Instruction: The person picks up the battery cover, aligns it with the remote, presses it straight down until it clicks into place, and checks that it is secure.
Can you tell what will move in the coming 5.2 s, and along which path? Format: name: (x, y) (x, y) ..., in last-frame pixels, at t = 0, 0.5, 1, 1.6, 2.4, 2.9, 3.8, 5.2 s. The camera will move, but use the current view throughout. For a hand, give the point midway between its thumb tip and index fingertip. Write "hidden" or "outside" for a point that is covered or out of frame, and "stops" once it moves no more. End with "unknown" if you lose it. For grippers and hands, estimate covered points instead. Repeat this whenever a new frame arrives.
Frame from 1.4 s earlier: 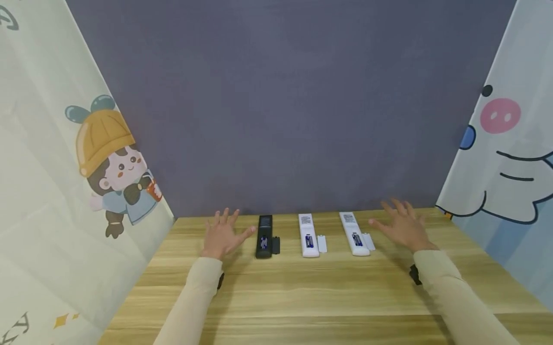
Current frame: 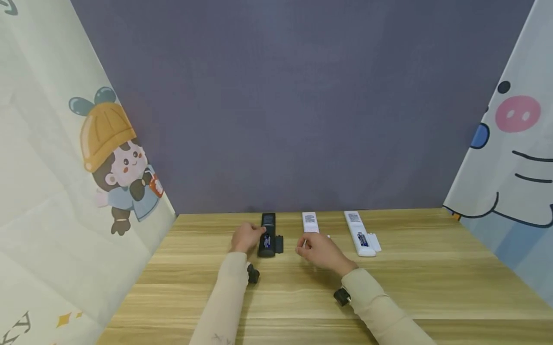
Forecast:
black battery cover: (279, 244) (279, 244) (279, 240) (278, 241) (280, 243) (281, 241) (278, 236) (272, 232)
right hand: (299, 252) (285, 246) (282, 243) (283, 245) (286, 237) (286, 235) (284, 232) (281, 226)

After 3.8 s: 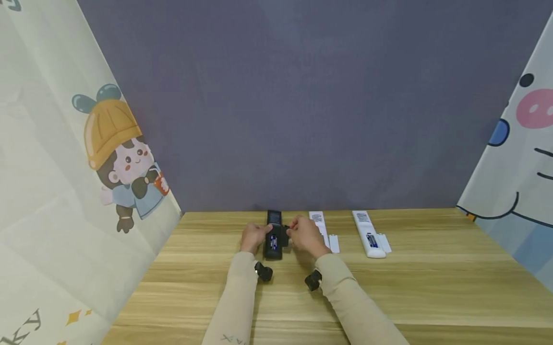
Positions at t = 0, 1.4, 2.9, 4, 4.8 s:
right hand: (290, 232) (287, 226) (281, 229) stops

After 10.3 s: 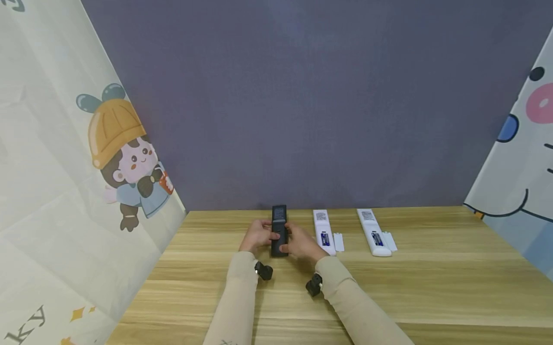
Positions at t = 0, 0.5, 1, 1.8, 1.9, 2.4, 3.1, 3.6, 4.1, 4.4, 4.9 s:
white remote control: (324, 232) (324, 232) (324, 232) (324, 232) (324, 232) (324, 232) (324, 232) (324, 232) (325, 238) (325, 238) (320, 246)
left hand: (278, 231) (277, 231) (279, 232) (279, 232) (279, 231) (283, 221) (317, 226) (322, 234) (324, 232) (325, 233) (324, 237)

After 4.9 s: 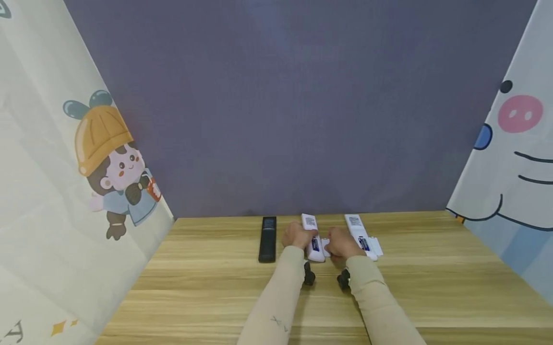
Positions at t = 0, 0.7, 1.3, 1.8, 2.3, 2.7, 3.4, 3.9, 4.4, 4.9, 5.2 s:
white remote control: (314, 238) (312, 237) (311, 237) (309, 236) (310, 236) (311, 236) (310, 233) (304, 242) stops
white battery cover: (326, 247) (326, 247) (326, 247) (326, 247) (325, 247) (326, 246) (327, 240) (326, 237) (323, 234) (317, 237) (313, 241)
right hand: (332, 247) (332, 246) (333, 246) (332, 247) (331, 246) (331, 246) (334, 237) (334, 234) (331, 230) (324, 231) (319, 235)

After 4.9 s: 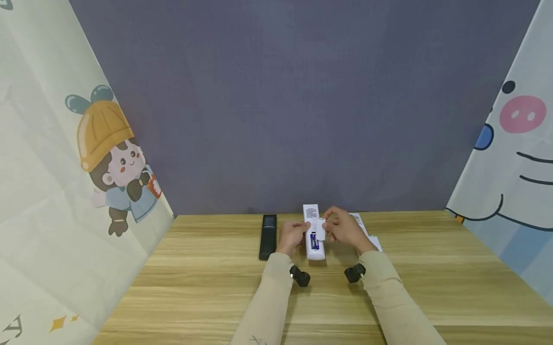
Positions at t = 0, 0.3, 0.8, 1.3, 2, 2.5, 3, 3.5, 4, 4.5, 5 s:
white remote control: (313, 232) (314, 231) (314, 231) (314, 232) (315, 231) (316, 228) (317, 223) (317, 223) (320, 217) stops
white battery cover: (321, 229) (317, 233) (315, 238) (315, 239) (316, 241) (317, 238) (318, 233) (319, 233) stops
left hand: (312, 225) (313, 225) (313, 225) (313, 225) (314, 225) (315, 222) (315, 218) stops
right hand: (326, 224) (322, 228) (321, 231) (321, 232) (321, 235) (322, 231) (324, 226) (325, 226) (327, 220) stops

